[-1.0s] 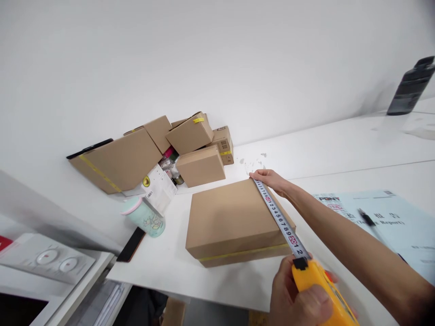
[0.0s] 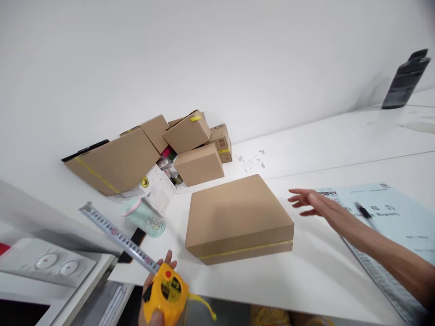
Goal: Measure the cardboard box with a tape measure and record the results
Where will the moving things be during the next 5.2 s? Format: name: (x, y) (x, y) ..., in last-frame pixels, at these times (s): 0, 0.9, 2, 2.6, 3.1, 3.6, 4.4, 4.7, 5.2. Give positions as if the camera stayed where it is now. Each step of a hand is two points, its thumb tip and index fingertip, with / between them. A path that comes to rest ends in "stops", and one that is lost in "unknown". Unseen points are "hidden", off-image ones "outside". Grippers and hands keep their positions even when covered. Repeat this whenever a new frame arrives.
cardboard box with yellow tape stripe: (237, 219) (269, 193) (261, 189) (265, 197) (246, 195) stops
yellow tape measure: (167, 295) (272, 278) (308, 281) hidden hidden (321, 299) (287, 250) (279, 247) (279, 247)
black and white pen: (369, 220) (369, 220) (369, 220) (369, 220) (369, 220) (369, 220) outside outside outside
left hand: (162, 291)/(164, 264) (269, 255)/(275, 255) (327, 303)/(303, 262) unknown
right hand: (305, 191)/(287, 190) (285, 152)/(290, 163) (286, 157)/(265, 158) (291, 162)/(272, 160) (400, 201)/(359, 191) (380, 259)/(366, 260) (424, 202)/(401, 197) (396, 196)/(385, 211) (359, 211)/(371, 220)

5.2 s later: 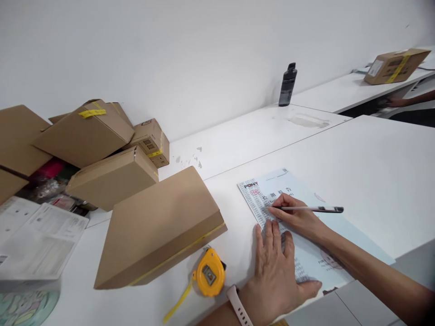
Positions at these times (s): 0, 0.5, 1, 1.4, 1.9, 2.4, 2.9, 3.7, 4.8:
black and white pen: (309, 209) (311, 200) (304, 202) (303, 202) (303, 201) (302, 201) (302, 201) (303, 200) (305, 198)
left hand: (329, 293)/(288, 233) (330, 282)/(289, 233) (325, 279)/(289, 232) stops
right hand: (268, 207)/(276, 211) (272, 205)/(281, 211) (271, 209)/(281, 215) (271, 210)/(282, 216) (273, 209)/(282, 215) stops

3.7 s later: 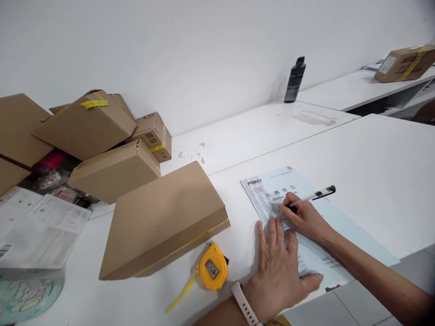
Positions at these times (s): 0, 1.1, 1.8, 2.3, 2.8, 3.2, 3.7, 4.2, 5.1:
yellow tape measure: (213, 267) (213, 267) (213, 267) (213, 267) (215, 267) outside (47, 270) (80, 245) outside
black and white pen: (309, 198) (311, 196) (310, 197) (299, 223) (290, 253) stops
right hand: (278, 205)/(288, 211) (279, 205)/(289, 211) (281, 206)/(290, 212) (289, 198)/(280, 195) (299, 197)/(293, 186) (231, 280)/(240, 295) (208, 169)/(220, 179) (199, 176)/(211, 187) (166, 169)/(185, 175)

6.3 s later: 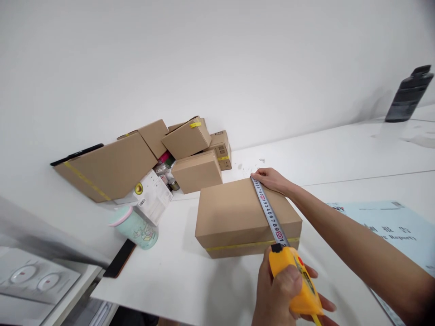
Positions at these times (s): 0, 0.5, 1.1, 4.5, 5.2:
cardboard box with yellow tape stripe: (243, 217) (243, 217) (254, 218) (236, 213) (236, 213)
yellow tape measure: (294, 281) (238, 294) (196, 261) hidden (323, 248)
black and white pen: (404, 264) (404, 264) (404, 264) (404, 264) (404, 224)
left hand: (293, 270)/(300, 263) (239, 306)/(231, 254) (191, 260)/(192, 239) unknown
right hand: (249, 176)/(258, 182) (269, 168)/(259, 175) (298, 213)/(288, 193) (377, 292)/(361, 281) (421, 233)/(405, 221)

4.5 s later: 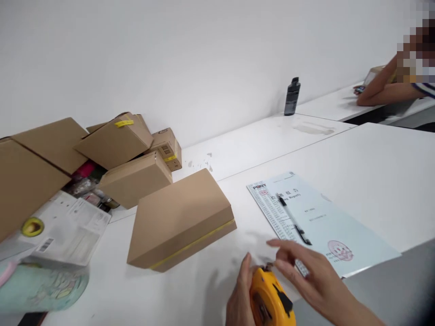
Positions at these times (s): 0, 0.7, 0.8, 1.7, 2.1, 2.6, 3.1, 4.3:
black and white pen: (293, 218) (291, 189) (301, 198) (311, 189) (315, 196) (312, 198) stops
right hand: (278, 250)/(271, 244) (298, 193)/(292, 186) (295, 192)/(297, 189) (283, 200)/(290, 209) (284, 205)/(294, 213) stops

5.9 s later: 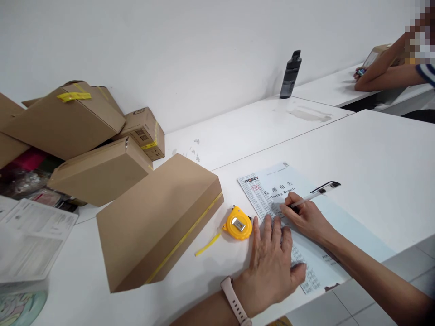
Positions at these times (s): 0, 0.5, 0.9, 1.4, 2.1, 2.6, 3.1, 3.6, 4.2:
cardboard box with yellow tape stripe: (158, 222) (158, 222) (158, 222) (158, 222) (158, 222) (158, 222) (158, 222) (158, 222) (184, 236)
yellow tape measure: (238, 224) (238, 224) (238, 224) (238, 224) (234, 223) (254, 264) outside (57, 288) (90, 262)
black and white pen: (311, 196) (312, 196) (313, 195) (312, 195) (290, 224) (324, 290) stops
left hand: (312, 266)/(288, 228) (310, 264)/(287, 227) (311, 265)/(288, 228) (311, 265)/(288, 228) (280, 240)/(271, 223) (260, 283)/(245, 234) outside/(137, 297) outside/(50, 273) (36, 290)/(86, 248)
right hand: (280, 205)/(290, 212) (279, 205)/(289, 212) (280, 204)/(289, 211) (281, 205)/(290, 211) (290, 200)/(274, 190) (285, 226)/(273, 232) (287, 207)/(278, 221) (193, 158)/(196, 155) (213, 185)/(215, 197)

